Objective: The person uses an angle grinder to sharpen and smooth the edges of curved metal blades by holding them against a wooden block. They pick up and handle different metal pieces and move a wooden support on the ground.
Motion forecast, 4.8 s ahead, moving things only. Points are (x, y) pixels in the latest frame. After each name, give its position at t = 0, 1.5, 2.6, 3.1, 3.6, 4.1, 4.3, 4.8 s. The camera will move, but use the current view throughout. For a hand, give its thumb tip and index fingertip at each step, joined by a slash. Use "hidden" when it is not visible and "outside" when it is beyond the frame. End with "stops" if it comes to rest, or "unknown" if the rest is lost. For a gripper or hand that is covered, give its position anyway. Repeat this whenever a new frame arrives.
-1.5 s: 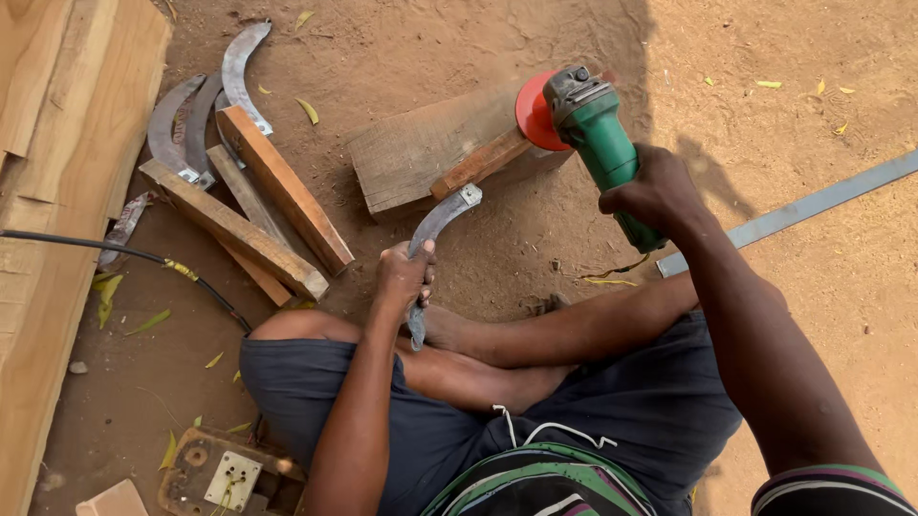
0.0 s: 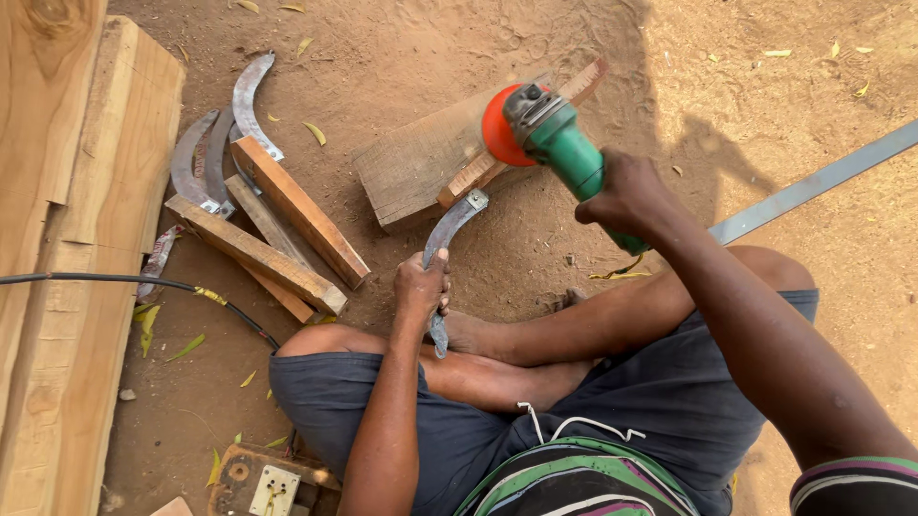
green angle grinder with red disc: (559, 152) (667, 103) (534, 160) (658, 96) (676, 98) (629, 129) (605, 142) (606, 138)
curved blade mounted on a wooden base: (470, 183) (489, 173) (461, 183) (489, 167) (464, 128) (465, 159) (465, 161) (471, 157)
left hand: (444, 249)/(444, 270) (442, 256)/(443, 277) (436, 244)/(434, 266) (425, 251)/(422, 274) (388, 215)/(382, 223) (380, 243)/(376, 225) (381, 243)/(379, 226) (392, 236)/(394, 232)
right hand: (583, 214)/(596, 177) (671, 152)/(674, 141) (574, 218)/(575, 183) (647, 158)/(661, 142) (656, 152)/(664, 137) (630, 180)/(638, 161) (617, 199)/(621, 172) (614, 197)/(622, 172)

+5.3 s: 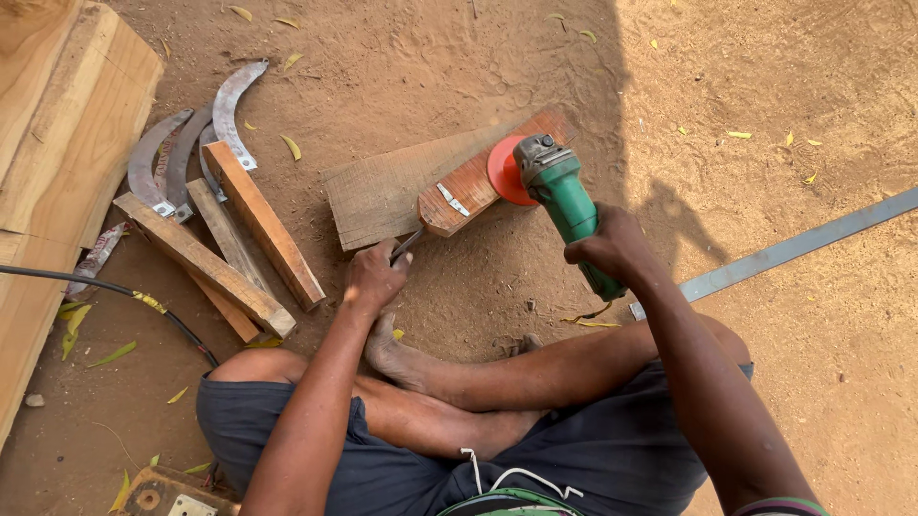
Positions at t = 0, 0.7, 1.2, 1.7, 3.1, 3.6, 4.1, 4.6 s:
green angle grinder with red disc: (559, 198) (505, 193) (524, 171) (579, 142) (584, 181) (603, 192) (602, 164) (516, 198)
curved blade mounted on a wooden base: (466, 193) (454, 211) (463, 205) (462, 207) (434, 200) (454, 208) (455, 206) (447, 212)
left hand: (412, 253)/(402, 253) (425, 245)/(408, 263) (426, 255)/(405, 271) (414, 263)/(396, 274) (402, 258)/(382, 271) (404, 265)/(387, 277) (404, 264)/(384, 280) (413, 256)/(392, 270)
right hand: (569, 257)/(579, 229) (526, 246)/(534, 216) (537, 230)/(551, 202) (578, 193)/(599, 174) (591, 240)/(598, 225) (606, 240)/(617, 229) (592, 213)/(613, 200) (532, 261)/(544, 231)

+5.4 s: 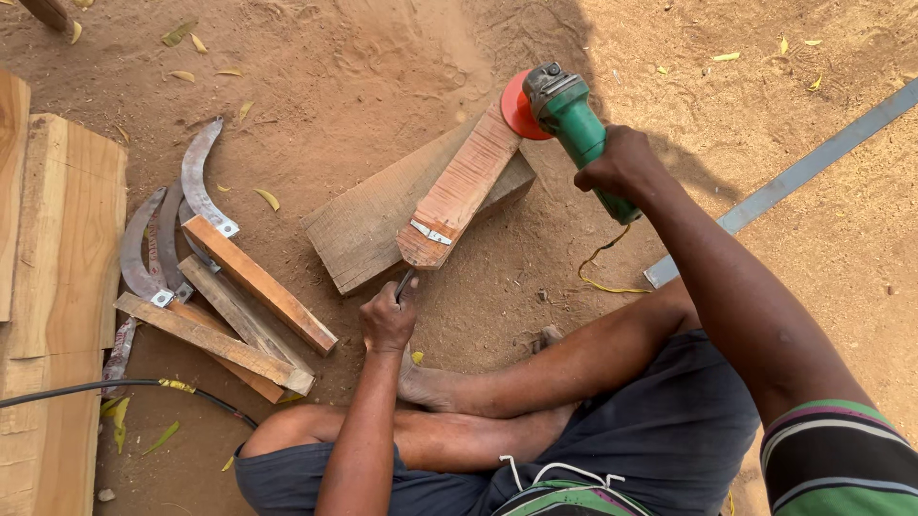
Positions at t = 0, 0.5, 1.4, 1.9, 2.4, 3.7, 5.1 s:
green angle grinder with red disc: (572, 129) (493, 189) (523, 136) (535, 122) (565, 183) (533, 205) (521, 209)
right hand: (580, 184)/(598, 155) (533, 245)/(538, 213) (541, 194)/(554, 168) (549, 179)/(568, 150) (589, 236)/(593, 209) (568, 264)/(568, 231) (549, 262)/(554, 227)

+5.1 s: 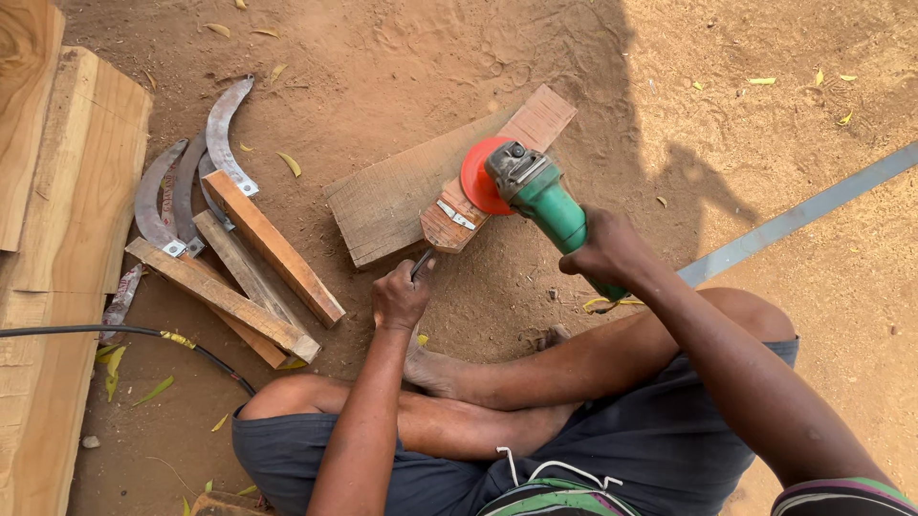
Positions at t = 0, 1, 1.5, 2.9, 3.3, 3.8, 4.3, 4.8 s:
green angle grinder with red disc: (545, 205) (648, 149) (610, 159) (626, 128) (628, 161) (605, 116) (489, 209) (573, 131)
curved blade mounted on a wooden base: (462, 205) (469, 194) (441, 169) (442, 187) (445, 187) (470, 212) (467, 231) (473, 204)
left hand: (432, 258)/(417, 277) (430, 255)/(413, 271) (412, 229)/(399, 259) (415, 257)/(406, 279) (404, 255)/(389, 276) (412, 273)/(404, 278) (416, 267)/(409, 267) (402, 266)/(407, 263)
right hand: (568, 261)/(576, 228) (637, 201)/(658, 189) (606, 221)/(610, 195) (630, 193)/(645, 172) (636, 210)/(636, 197) (616, 168)/(625, 153) (545, 248)/(542, 218) (604, 186)/(618, 157)

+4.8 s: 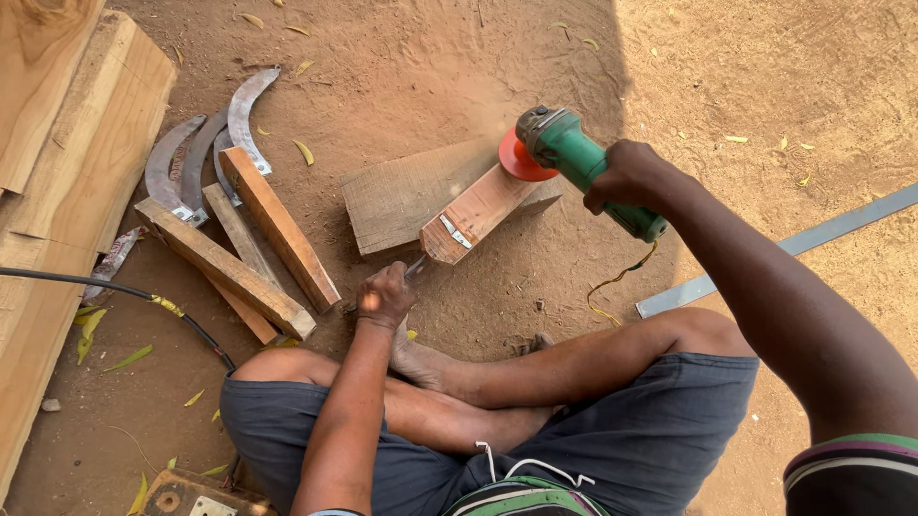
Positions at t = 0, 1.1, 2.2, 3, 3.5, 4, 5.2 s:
green angle grinder with red disc: (574, 158) (547, 228) (611, 175) (456, 235) (578, 184) (570, 174) (488, 226)
curved blade mounted on a wooden base: (473, 215) (454, 211) (435, 216) (444, 224) (434, 228) (432, 229) (405, 234)
left hand: (398, 265)/(404, 263) (406, 260)/(392, 265) (376, 273)/(374, 308) (400, 285)/(401, 308) (396, 286)/(392, 309) (366, 276)/(390, 294) (200, 215)/(252, 235)
right hand: (597, 209)/(611, 187) (556, 285)/(569, 262) (600, 229)/(613, 210) (500, 288)/(502, 253) (595, 241)/(607, 217) (576, 218)/(580, 208) (522, 285)/(527, 253)

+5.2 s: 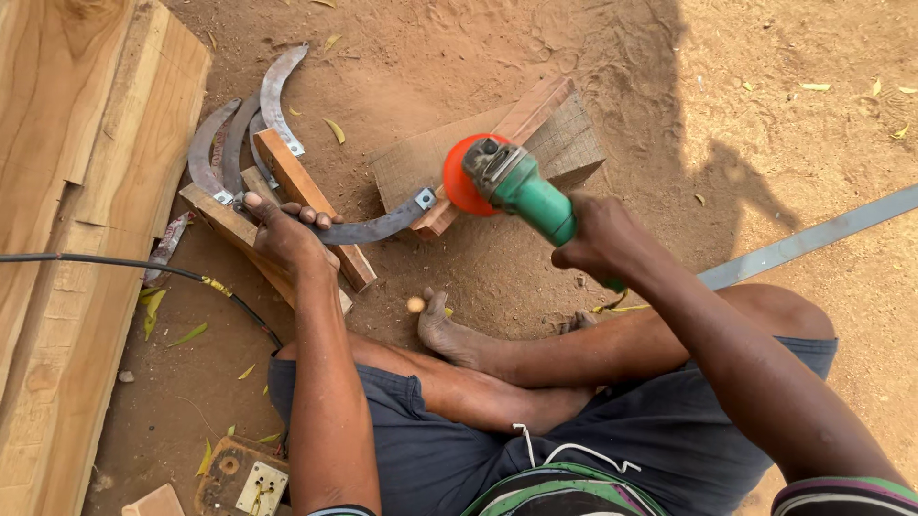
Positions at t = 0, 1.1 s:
green angle grinder with red disc: (525, 198) (604, 136)
right hand: (562, 260)/(568, 225) (609, 193)/(611, 176)

